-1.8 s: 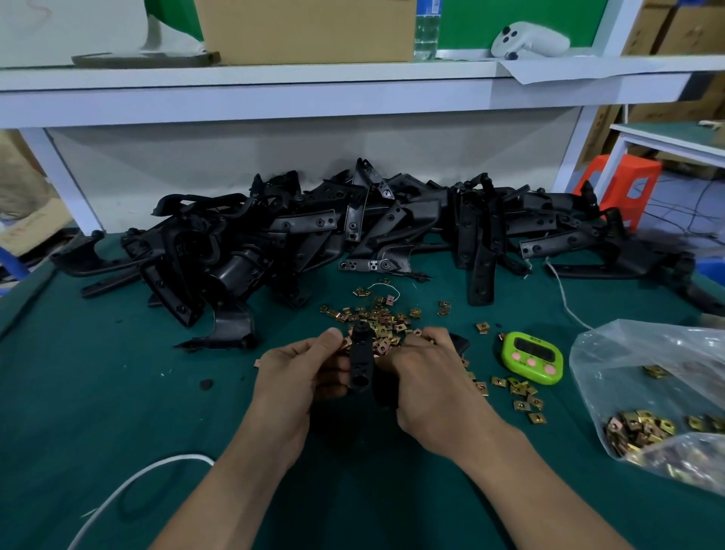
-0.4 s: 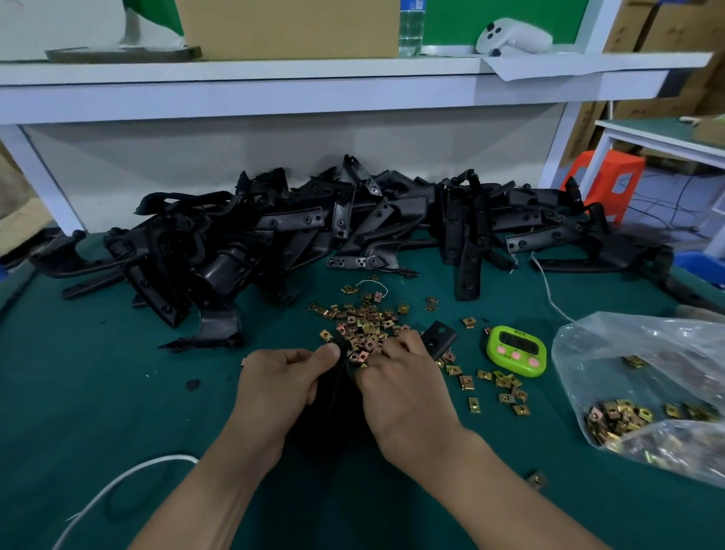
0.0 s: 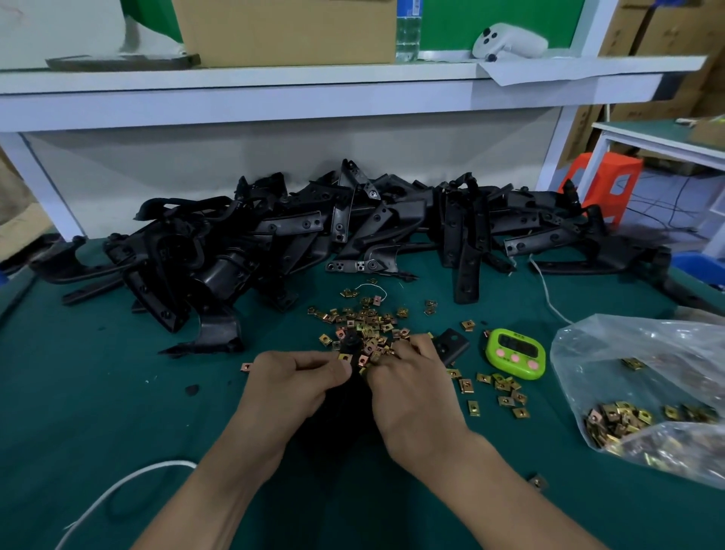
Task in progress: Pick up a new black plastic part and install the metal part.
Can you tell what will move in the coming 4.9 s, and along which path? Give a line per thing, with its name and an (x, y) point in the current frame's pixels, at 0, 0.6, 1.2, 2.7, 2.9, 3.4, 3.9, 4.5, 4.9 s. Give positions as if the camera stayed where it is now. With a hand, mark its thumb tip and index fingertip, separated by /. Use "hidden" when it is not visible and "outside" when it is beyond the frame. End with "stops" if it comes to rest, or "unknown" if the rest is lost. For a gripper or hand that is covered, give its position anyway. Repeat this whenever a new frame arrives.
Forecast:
black plastic bracket: (360, 380) (416, 338) (392, 353) (374, 376) (374, 378) (369, 382) (364, 375) (383, 366) (381, 369)
brass metal clip: (344, 358) (411, 303) (387, 319) (363, 353) (361, 355) (359, 359) (353, 359) (376, 342) (374, 344)
brass metal clip: hidden hidden (346, 351) (354, 393) (355, 397) (359, 397) (364, 389) (370, 379) (368, 379)
left hand: (348, 365)/(351, 357) (375, 392)/(376, 386) (345, 358)/(348, 343) (363, 419)/(356, 400) (359, 410)/(354, 400) (358, 402)/(357, 359) (388, 387)/(388, 355) (367, 368)/(376, 344) (367, 371)/(369, 338)
right hand: (380, 388)/(377, 396) (450, 352)/(424, 352) (396, 381)/(397, 373) (403, 386)/(390, 384) (403, 390)/(389, 383) (388, 382)/(389, 379) (378, 396)/(373, 393) (396, 385)/(387, 384) (396, 385)/(387, 382)

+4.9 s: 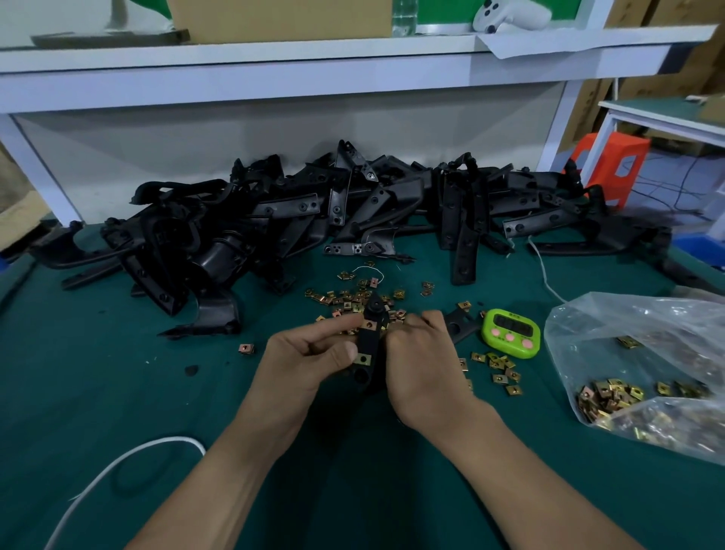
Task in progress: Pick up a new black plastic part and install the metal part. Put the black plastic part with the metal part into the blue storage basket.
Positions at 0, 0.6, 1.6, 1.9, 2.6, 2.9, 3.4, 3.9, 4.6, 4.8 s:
black plastic bracket: (376, 348) (369, 332) outside hidden hidden hidden hidden hidden hidden hidden
black plastic bracket: (466, 240) (466, 240) (466, 240) (466, 240) (466, 240) (476, 207) (414, 241) (380, 297) (375, 319) (373, 323)
brass metal clip: (369, 324) (358, 298) hidden hidden hidden hidden hidden hidden hidden hidden
left hand: (360, 350)/(364, 317) (360, 322)/(359, 288) outside outside (339, 281)/(348, 276) (317, 337)/(311, 314) (331, 342)/(338, 316) (323, 345)/(331, 333) (315, 335)/(310, 316) (320, 336)/(306, 335)
right hand: (391, 364)/(383, 362) (393, 342)/(394, 344) outside outside (443, 255)/(443, 221) (440, 261)/(467, 228) (420, 267)/(410, 262) (391, 338)/(403, 333) (406, 330)/(391, 338) (375, 333)/(382, 342)

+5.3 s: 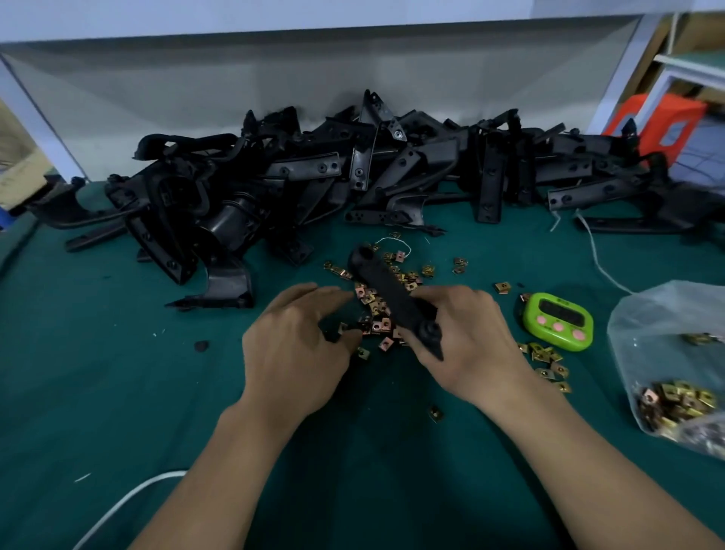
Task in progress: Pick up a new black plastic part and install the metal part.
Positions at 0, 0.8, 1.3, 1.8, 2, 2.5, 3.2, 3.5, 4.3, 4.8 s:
black plastic bracket: (410, 304) (408, 263) (424, 266) (429, 257) (424, 259) (436, 288) (440, 261) (436, 298) (427, 305) (420, 306)
brass metal clip: hidden hidden (381, 327) (375, 316) (384, 329) (397, 338) (337, 296) (340, 297) (362, 303) (363, 305)
left hand: (358, 326)/(354, 292) (377, 331)/(390, 314) (379, 331)/(391, 312) (371, 318)/(385, 312) (378, 324)/(385, 337) (398, 339)/(406, 346) (331, 292)/(340, 289) (345, 304)/(346, 283) (368, 313)/(362, 301) (361, 306)/(364, 309)
right hand: (407, 327)/(408, 335) (377, 317)/(389, 331) (383, 315)/(388, 327) (383, 321)/(383, 308) (389, 332)/(384, 322) (401, 352)/(402, 341) (428, 320)/(426, 323) (453, 309)/(446, 302) (452, 315)/(455, 315) (447, 317)/(444, 314)

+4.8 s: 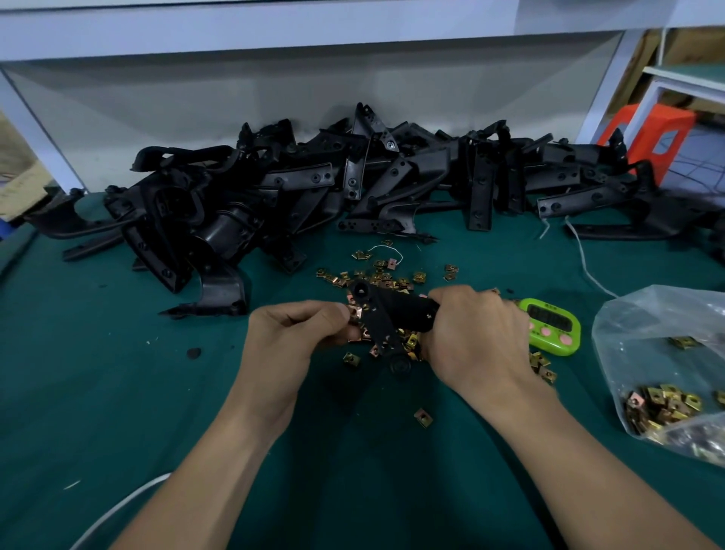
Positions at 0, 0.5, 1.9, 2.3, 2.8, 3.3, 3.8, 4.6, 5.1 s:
black plastic bracket: (410, 312) (412, 310) (434, 298) (433, 298) (426, 304) (426, 305) (427, 303) (424, 303) (420, 304)
brass metal clip: (351, 311) (356, 315) (393, 279) (394, 279) (387, 285) (388, 284) (390, 281) (386, 284) (382, 292)
brass metal clip: hidden hidden hidden hidden (360, 319) (373, 323) (384, 337) stops
left hand: (349, 312)/(353, 315) (355, 316)/(357, 324) (418, 370)/(424, 352) (355, 316)/(372, 324) (346, 315)/(360, 315) (364, 320)/(380, 317) (383, 335)/(382, 330) (392, 345)/(381, 321) (387, 346)/(384, 305)
right hand: (436, 323)/(434, 319) (446, 317)/(441, 321) (455, 315)/(449, 307) (450, 320)/(451, 314) (433, 323)/(444, 324) (433, 323)/(438, 321) (437, 321)/(445, 323) (436, 325)/(448, 326) (456, 324)/(445, 319)

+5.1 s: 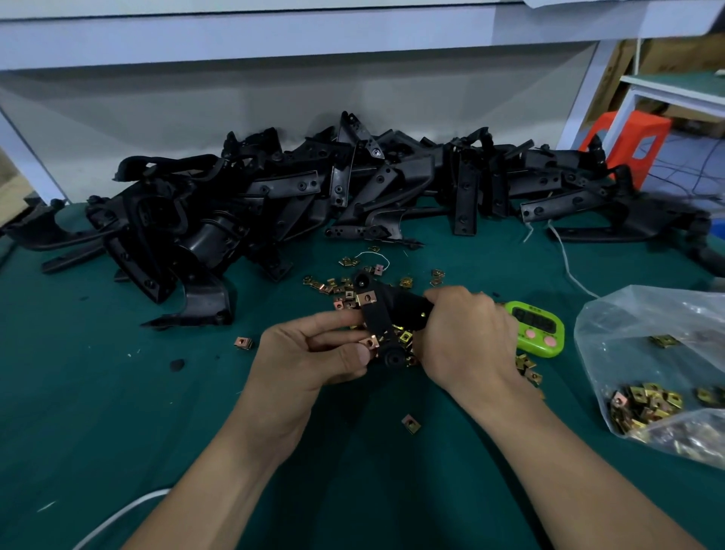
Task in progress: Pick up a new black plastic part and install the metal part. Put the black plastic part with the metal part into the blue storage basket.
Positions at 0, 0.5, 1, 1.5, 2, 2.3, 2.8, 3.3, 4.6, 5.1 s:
black plastic bracket: (406, 310) (392, 315) (389, 311) (397, 308) (691, 270) outside hidden hidden hidden hidden
black plastic bracket: (466, 195) (466, 195) (466, 195) (466, 195) (466, 195) (466, 195) (466, 195) hidden (464, 190) (385, 303)
brass metal clip: (367, 298) (351, 325) (352, 315) (355, 295) (639, 208) outside hidden hidden hidden hidden
brass metal clip: (372, 342) (376, 361) (376, 346) (375, 332) hidden hidden hidden hidden hidden hidden
left hand: (371, 352)/(368, 311) (385, 386)/(375, 341) (383, 356)/(377, 314) (371, 328)/(352, 288) outside/(660, 214) outside outside (519, 193)/(546, 196) (335, 333)/(348, 322) (307, 314)/(308, 295)
right hand: (443, 329)/(431, 324) (451, 312)/(427, 320) (446, 320)/(428, 324) (438, 321)/(426, 320) (685, 309)/outside outside outside (694, 233)/(671, 230) (451, 236)/(452, 229) (408, 324)/(407, 325)

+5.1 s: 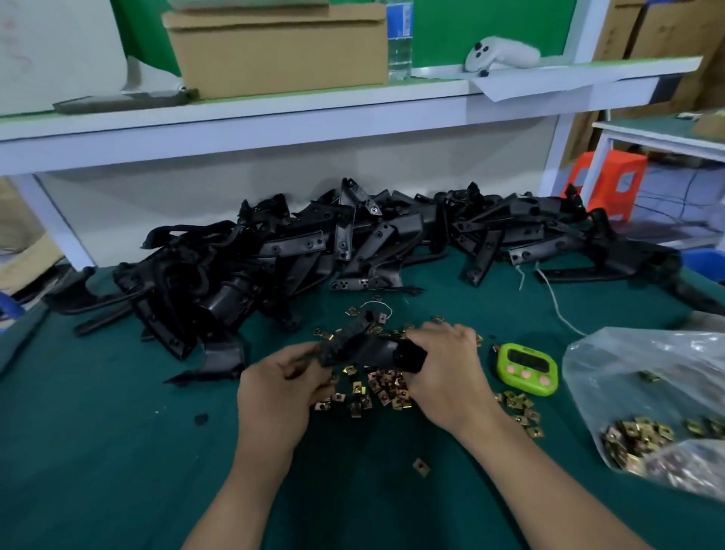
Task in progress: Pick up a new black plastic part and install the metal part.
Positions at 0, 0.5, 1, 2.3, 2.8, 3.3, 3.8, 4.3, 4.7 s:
black plastic bracket: (391, 352) (396, 316) (385, 375) (395, 399) (395, 399) (395, 399) (372, 381) (394, 387) (387, 392)
brass metal clip: hidden hidden hidden hidden (364, 358) (331, 361) (343, 362) (355, 364) (354, 370)
left hand: (320, 365)/(320, 347) (318, 369)/(313, 345) (332, 360)/(325, 354) (319, 371)/(326, 368) (358, 371)/(360, 339) (345, 360)/(342, 354) (301, 343)/(316, 332) (349, 365)/(355, 352) (352, 372)/(358, 361)
right hand: (413, 370)/(411, 371) (396, 348)/(411, 336) (388, 360)/(390, 334) (428, 356)/(419, 356) (368, 357)/(367, 361) (389, 352)/(380, 364) (366, 386)/(372, 366) (392, 334)/(417, 382) (389, 336)/(413, 381)

